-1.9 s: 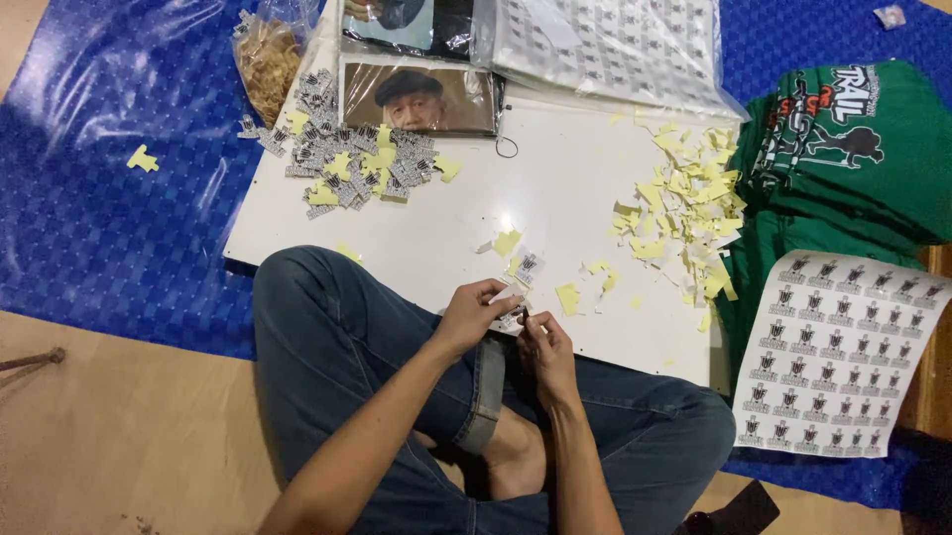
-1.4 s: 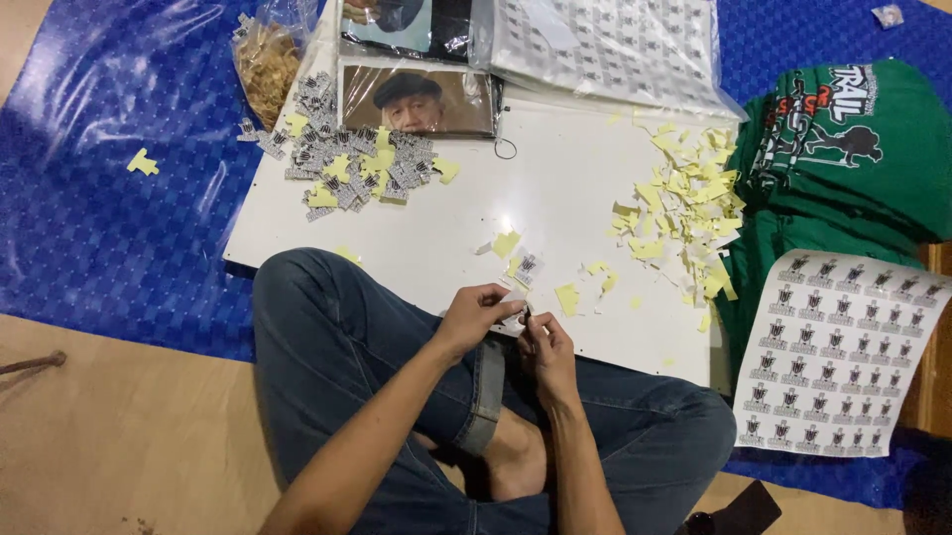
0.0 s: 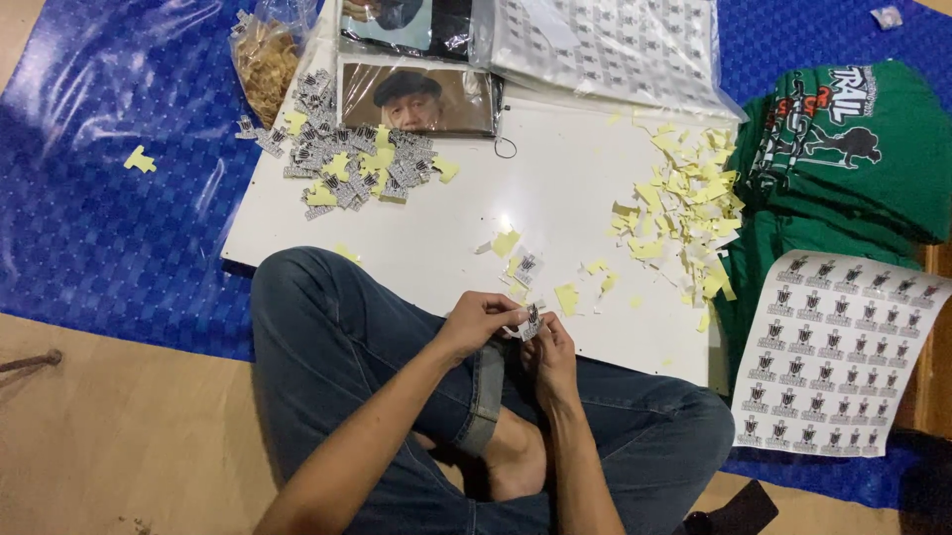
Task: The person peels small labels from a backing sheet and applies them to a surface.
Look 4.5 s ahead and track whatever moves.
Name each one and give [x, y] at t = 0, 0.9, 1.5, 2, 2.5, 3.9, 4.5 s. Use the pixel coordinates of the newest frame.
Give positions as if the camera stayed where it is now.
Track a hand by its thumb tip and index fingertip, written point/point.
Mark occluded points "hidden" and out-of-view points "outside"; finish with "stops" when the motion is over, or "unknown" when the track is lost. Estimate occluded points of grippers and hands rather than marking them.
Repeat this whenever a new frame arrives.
small printed label: [527, 321] [523, 314] [521, 318] [519, 318] [516, 320] [507, 295] [510, 301]
left hand: [525, 318]/[525, 312] [521, 304]/[521, 303] [529, 307]/[529, 310] [524, 310]/[529, 306] [518, 306]/[524, 303] [516, 300]/[514, 292] [518, 305]/[516, 298]

